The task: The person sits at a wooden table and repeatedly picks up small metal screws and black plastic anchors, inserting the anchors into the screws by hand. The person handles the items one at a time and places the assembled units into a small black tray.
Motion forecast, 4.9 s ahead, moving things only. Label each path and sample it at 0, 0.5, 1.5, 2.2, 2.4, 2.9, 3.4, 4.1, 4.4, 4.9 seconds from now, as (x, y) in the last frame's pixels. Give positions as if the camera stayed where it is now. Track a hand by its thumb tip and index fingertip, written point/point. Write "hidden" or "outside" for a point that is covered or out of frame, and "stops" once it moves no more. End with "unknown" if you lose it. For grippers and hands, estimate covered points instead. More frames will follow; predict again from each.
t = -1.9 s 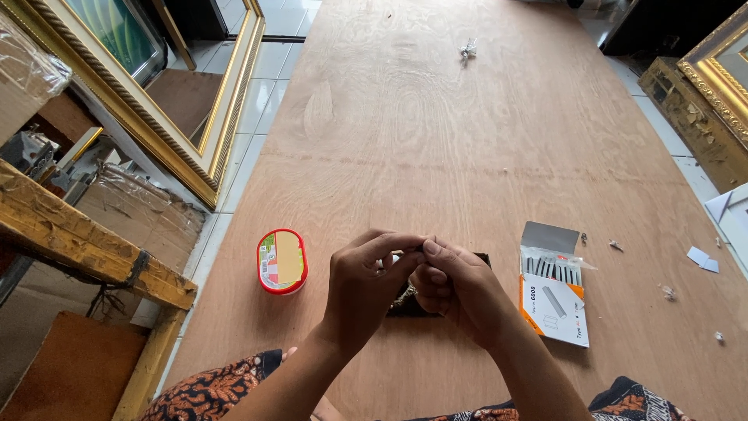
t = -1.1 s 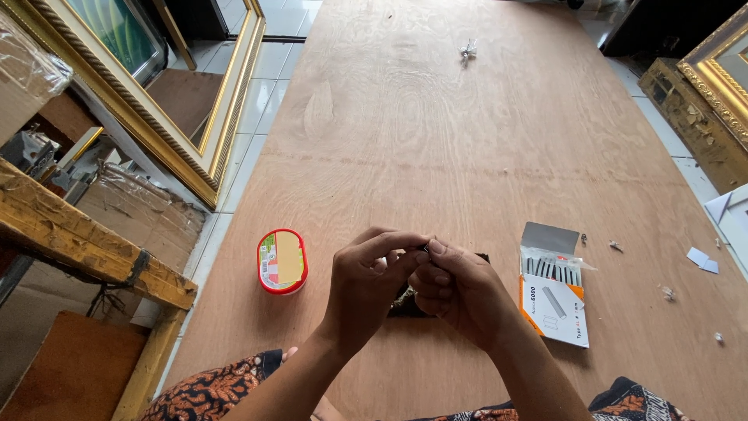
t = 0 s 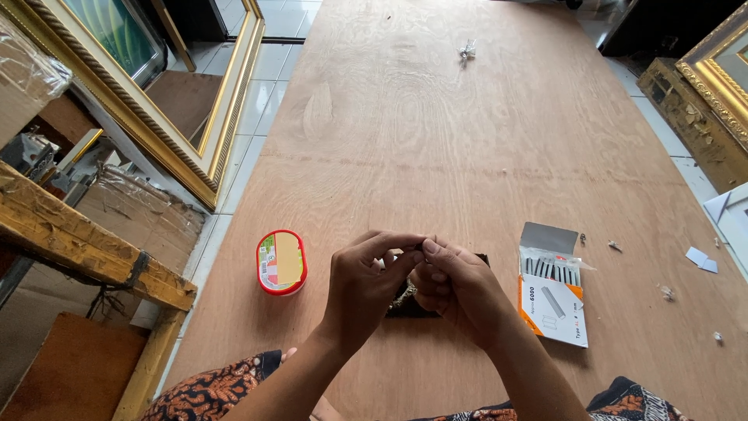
strip of small dark metal fasteners: (421, 248) (419, 247) (422, 247) (421, 252) (436, 258) (442, 260) (424, 247) (419, 251) stops
left hand: (421, 253)/(422, 239) (418, 252)/(426, 243) (419, 255)/(427, 242) (419, 260)/(423, 253) (419, 261)/(425, 256) (419, 255)/(423, 249) (421, 255)/(425, 248) (418, 256)/(415, 245) (417, 262)/(414, 248) (414, 261)/(413, 252)
right hand: (428, 245)/(413, 244) (427, 240)/(422, 261) (429, 240)/(426, 264) (428, 249)/(415, 261) (442, 249)/(434, 254) (445, 241)/(440, 252) (446, 233)/(441, 255) (425, 243)/(421, 252) (426, 242)/(438, 268) (425, 247)/(437, 264)

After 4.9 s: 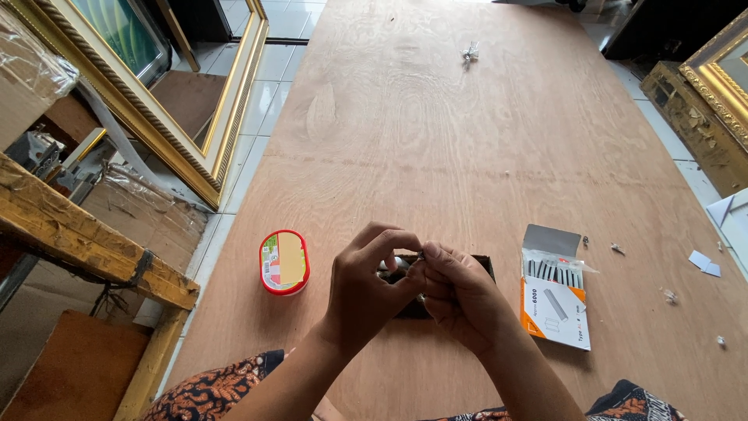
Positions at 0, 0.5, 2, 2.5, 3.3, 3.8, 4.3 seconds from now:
right hand: (428, 247)/(440, 264) (429, 249)/(417, 262) (432, 248)/(433, 266) (430, 243)/(436, 264) (432, 238)/(438, 269) (428, 246)/(436, 261) (435, 240)/(427, 251)

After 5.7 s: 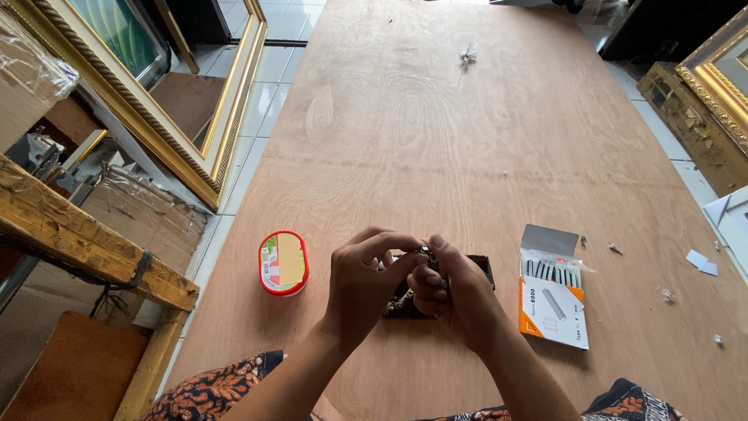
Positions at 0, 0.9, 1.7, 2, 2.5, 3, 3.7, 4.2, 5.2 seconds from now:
strip of small dark metal fasteners: (427, 253) (422, 251) (479, 257) (493, 259) hidden hidden hidden hidden hidden
strip of small dark metal fasteners: hidden hidden hidden hidden hidden hidden hidden (522, 219) (434, 248)
left hand: (420, 256)/(421, 251) (421, 254)/(422, 249) (423, 256)/(422, 240) (416, 280)/(417, 267) (418, 284)/(417, 272) (421, 282)/(421, 270) (419, 271)/(417, 260) (417, 259)/(416, 251) (433, 265)/(436, 255)
right hand: (433, 234)/(429, 264) (427, 242)/(426, 265) (496, 229)/(493, 238) (510, 235)/(496, 248) (506, 239)/(492, 233) (499, 243)/(490, 244) (546, 235)/(537, 235) (525, 221)/(522, 218) (453, 238)/(439, 237)

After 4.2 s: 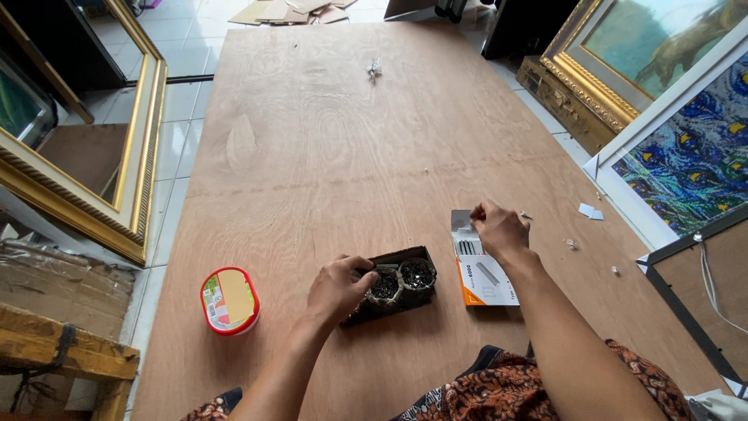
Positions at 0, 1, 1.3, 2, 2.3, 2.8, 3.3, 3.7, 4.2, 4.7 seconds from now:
strip of small dark metal fasteners: (472, 219) (388, 265) (383, 262) (381, 256) (383, 257) (385, 257) (387, 256) (388, 258) (389, 256) (387, 252)
left hand: (374, 276)/(374, 267) (387, 283)/(391, 271) (376, 276)/(385, 262) (380, 261)/(384, 252) (387, 266)/(388, 257) (392, 263)/(389, 254) (392, 262)/(390, 253) (389, 265)/(392, 257) (391, 263)/(393, 254) (389, 258)/(391, 251)
right hand: (475, 220)/(473, 218) (404, 252)/(393, 252) (392, 252)/(389, 252) (389, 253)/(388, 260) (387, 254)/(385, 260) (390, 252)/(390, 259) (390, 252)/(385, 260) (390, 254)/(383, 263) (392, 253)/(400, 262) (396, 249)/(389, 259)

